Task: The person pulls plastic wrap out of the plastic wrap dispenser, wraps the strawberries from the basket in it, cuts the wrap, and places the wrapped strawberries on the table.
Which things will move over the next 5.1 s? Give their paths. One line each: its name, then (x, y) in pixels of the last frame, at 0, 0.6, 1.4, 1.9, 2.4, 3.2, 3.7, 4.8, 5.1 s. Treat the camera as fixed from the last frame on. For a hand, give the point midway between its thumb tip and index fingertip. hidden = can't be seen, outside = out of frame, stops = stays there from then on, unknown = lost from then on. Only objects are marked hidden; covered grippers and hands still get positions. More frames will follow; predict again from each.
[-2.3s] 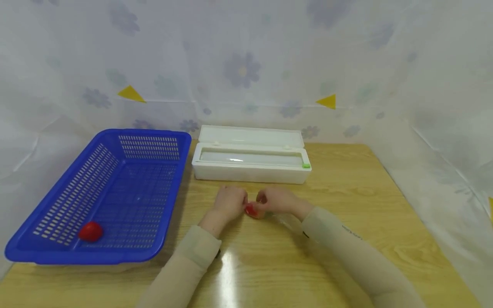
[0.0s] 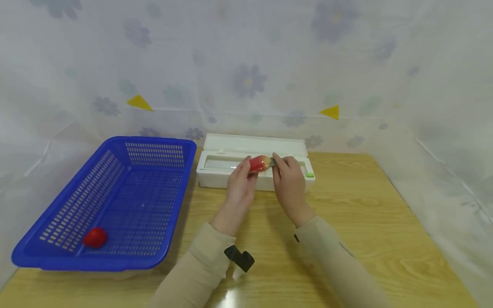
strawberry with green stem in plastic wrap: (260, 163) (270, 158) (261, 158) (260, 161) (261, 163) (281, 172) (341, 184) (345, 186) (345, 186)
left hand: (253, 159) (265, 161) (260, 157) (259, 155) (260, 157) (265, 167) (256, 169) (219, 166) (219, 164)
right hand: (275, 158) (279, 151) (268, 152) (268, 151) (268, 155) (288, 162) (347, 175) (302, 176) (302, 173)

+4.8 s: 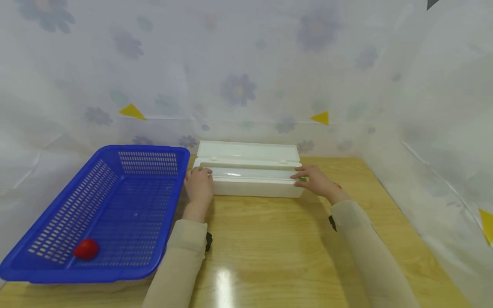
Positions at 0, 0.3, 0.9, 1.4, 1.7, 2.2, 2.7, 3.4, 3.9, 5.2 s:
sheet of clear plastic wrap: hidden hidden (250, 173) (251, 171) (250, 170) (249, 169) (249, 167) (251, 160) (253, 154) (248, 222)
left hand: (213, 173) (212, 171) (212, 168) (213, 166) (211, 165) (210, 165) (208, 157) (201, 142) (197, 134) (202, 259)
right hand: (295, 181) (295, 178) (295, 171) (293, 170) (293, 168) (293, 166) (296, 158) (306, 143) (320, 137) (304, 244)

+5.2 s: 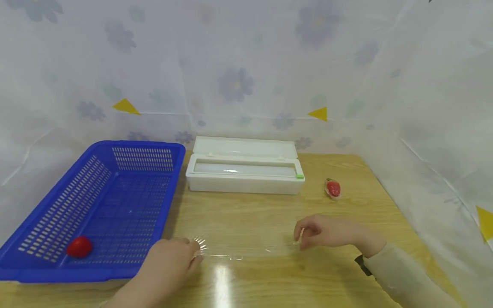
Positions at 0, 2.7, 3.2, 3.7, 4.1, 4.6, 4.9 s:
red strawberry: (79, 247) hidden hidden (116, 194) (218, 221) (249, 223) (248, 231)
sheet of clear plastic wrap: (245, 221) (242, 226) (242, 226) (243, 227) (245, 227) (254, 228) (255, 226)
right hand: (302, 243) (302, 267) stops

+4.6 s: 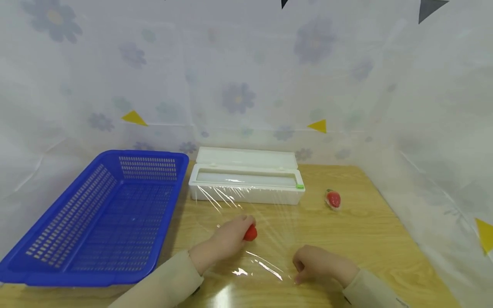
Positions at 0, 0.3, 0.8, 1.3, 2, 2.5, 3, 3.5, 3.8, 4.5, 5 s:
red strawberry: (250, 232) (249, 240) (251, 250) (245, 238) (245, 235) (247, 235) (251, 237) (253, 235) (255, 234) (254, 230) (252, 229)
sheet of clear plastic wrap: (254, 237) (255, 235) (246, 237) (245, 226) (244, 220) (245, 216) (245, 213) (244, 209) (243, 210) (242, 208) (246, 207)
left hand: (253, 234) (250, 238) (228, 267) (225, 266) (223, 251) (221, 230) (219, 226) (240, 230) (248, 232) stops
right hand: (302, 279) (302, 278) (291, 277) (249, 248) (243, 254) (246, 241) (249, 236) (249, 228) (252, 225) (259, 220) (255, 233)

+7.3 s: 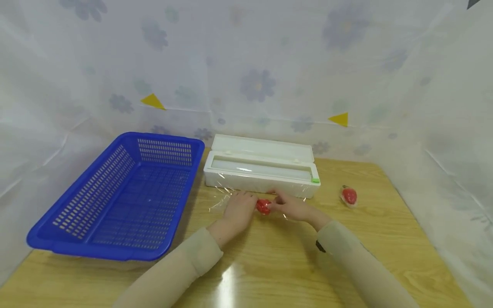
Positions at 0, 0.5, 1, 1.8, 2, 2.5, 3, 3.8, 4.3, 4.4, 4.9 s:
red strawberry: (263, 206) (263, 203) (262, 200) (264, 199) (264, 198) (263, 190) (263, 197) (263, 202) stops
left hand: (257, 204) (255, 202) (254, 200) (256, 198) (253, 199) (252, 186) (250, 200) (213, 178) stops
right hand: (268, 201) (284, 199) (272, 203) (275, 200) (273, 198) (274, 192) (273, 199) (276, 204) (306, 189) stops

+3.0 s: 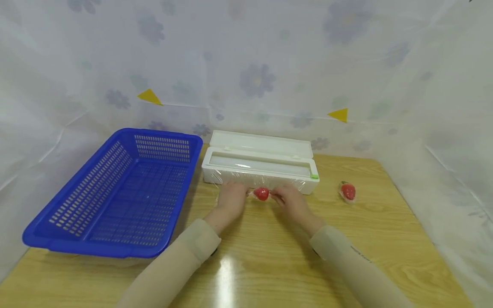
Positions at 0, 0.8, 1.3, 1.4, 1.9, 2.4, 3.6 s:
sheet of clear plastic wrap: (258, 184) (252, 193) stops
left hand: (249, 196) (212, 174) (212, 174) (212, 174) (212, 171) (276, 162) unknown
right hand: (273, 195) (275, 200) (305, 185) (304, 185) (306, 188) (309, 187) unknown

